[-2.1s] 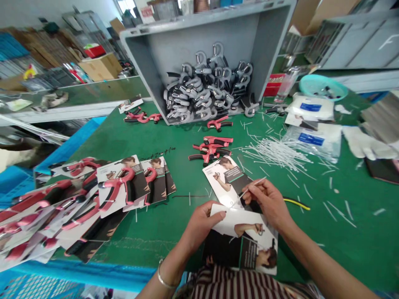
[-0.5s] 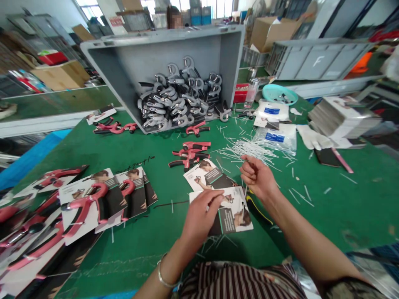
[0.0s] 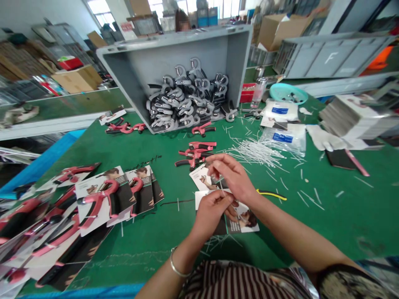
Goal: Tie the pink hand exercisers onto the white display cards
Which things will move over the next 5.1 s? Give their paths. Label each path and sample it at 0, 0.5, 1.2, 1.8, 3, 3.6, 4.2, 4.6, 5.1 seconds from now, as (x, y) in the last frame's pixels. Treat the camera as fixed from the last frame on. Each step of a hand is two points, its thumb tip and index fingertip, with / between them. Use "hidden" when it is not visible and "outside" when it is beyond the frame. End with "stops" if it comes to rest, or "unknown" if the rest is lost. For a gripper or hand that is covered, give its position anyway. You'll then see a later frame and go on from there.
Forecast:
white printed display card: (229, 213) (229, 213) (229, 213) (229, 213) (226, 206) (229, 212) (226, 213) (224, 213) (239, 249)
white zip tie: (221, 184) (203, 189) (202, 193) (204, 197) (270, 169) (248, 191) (247, 199) (241, 204) (229, 200)
left hand: (232, 195)/(234, 200) (202, 185)/(206, 183) (201, 189)/(206, 186) (205, 194)/(212, 192) (201, 208)/(198, 197) (214, 208)/(214, 200) (214, 209)/(213, 200) (213, 209)/(213, 201) (206, 214)/(215, 212)
right hand: (216, 161)/(210, 159) (219, 193)/(219, 192) (220, 193)/(219, 190) (217, 193)/(215, 193) (267, 170)/(265, 169) (240, 191)/(233, 187) (238, 194)/(231, 189) (233, 202)/(225, 196) (228, 201)/(226, 203)

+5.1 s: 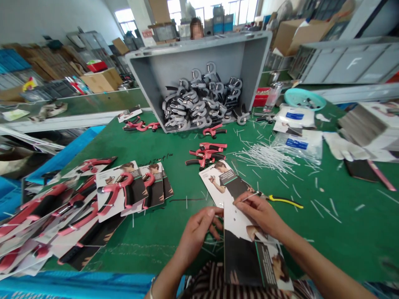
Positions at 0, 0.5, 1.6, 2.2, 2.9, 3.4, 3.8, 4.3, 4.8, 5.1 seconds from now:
white printed display card: (252, 249) (252, 258) (248, 258) (248, 257) (236, 250) (222, 198) (225, 195) (217, 191) (227, 196) (227, 196)
pink and black hand exerciser: (208, 154) (208, 154) (208, 154) (208, 154) (208, 154) (208, 154) (206, 152) (209, 184) (225, 189) (227, 194)
white zip tie: (240, 202) (239, 211) (231, 215) (231, 213) (228, 220) (208, 214) (211, 211) (199, 178) (214, 184) (211, 186)
left hand: (217, 213)/(226, 212) (224, 233)/(228, 236) (230, 234)/(235, 233) (231, 232)/(233, 227) (224, 216)/(224, 212) (214, 213)/(212, 208) (214, 211)/(212, 204) (200, 182)/(203, 180) (216, 185)/(218, 189) (214, 184)/(218, 185)
right hand: (239, 202)/(237, 205) (238, 214)/(235, 215) (233, 216)/(231, 216) (233, 216)/(232, 217) (225, 231)/(227, 234) (231, 159)/(226, 161) (210, 144)/(213, 144) (212, 204)/(210, 191) (233, 198)/(238, 201) (239, 200)/(238, 197)

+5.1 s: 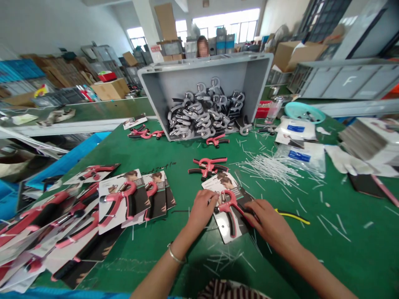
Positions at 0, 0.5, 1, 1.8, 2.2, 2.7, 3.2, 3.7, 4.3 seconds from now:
pink and black hand exerciser: (231, 207) (231, 207) (232, 207) (231, 207) (231, 207) (230, 210) (232, 204) (232, 207) (226, 213)
white zip tie: (215, 199) (228, 201) (230, 201) (229, 200) (229, 201) (228, 202) (227, 204) (229, 211) (217, 231)
left hand: (218, 197)/(222, 197) (229, 202)/(232, 201) (229, 202)/(232, 201) (229, 203)/(233, 202) (225, 202)/(233, 204) (227, 203)/(231, 204) (236, 218)/(239, 220) (240, 229)/(236, 222) (213, 229)/(213, 232)
right hand: (244, 215)/(243, 211) (232, 201)/(232, 204) (232, 206)/(230, 207) (232, 204)/(230, 206) (233, 207)/(230, 208) (231, 203)/(231, 207) (232, 204)/(228, 200) (233, 206)/(230, 205) (220, 236)/(218, 232)

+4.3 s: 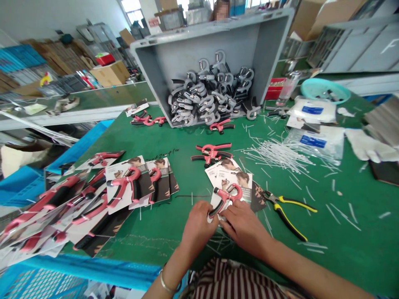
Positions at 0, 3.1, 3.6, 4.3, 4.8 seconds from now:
white printed display card: (229, 202) hidden hidden (227, 206) (221, 204)

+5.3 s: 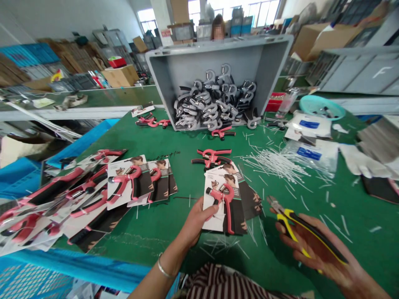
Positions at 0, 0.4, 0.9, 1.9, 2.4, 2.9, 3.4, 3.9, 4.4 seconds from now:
white printed display card: (223, 204) (221, 208) (221, 206) (225, 218) (227, 197) (222, 198) (205, 186) (195, 178) (195, 181)
pink and black hand exerciser: (224, 200) (223, 204) (222, 203) (225, 218) (229, 199) (224, 197) (205, 184) (198, 180) (199, 181)
yellow and black cutting pliers: (296, 228) (250, 221) (241, 214) (248, 212) (247, 206) (242, 206) (236, 234) (220, 218) (220, 218)
left hand: (219, 207)/(218, 199) (217, 212)/(216, 205) (217, 212)/(216, 204) (222, 219)/(218, 211) (222, 207)/(217, 199) (220, 206)/(213, 199) (200, 191)/(198, 189) (198, 193)/(191, 188) (198, 195)/(192, 190)
right hand: (301, 218)/(276, 219) (256, 228)/(240, 207) (243, 218)/(232, 198) (250, 213)/(240, 212) (250, 214)/(243, 210) (245, 212)/(242, 205) (236, 240)/(232, 234) (216, 222)/(216, 210) (216, 223)/(216, 213)

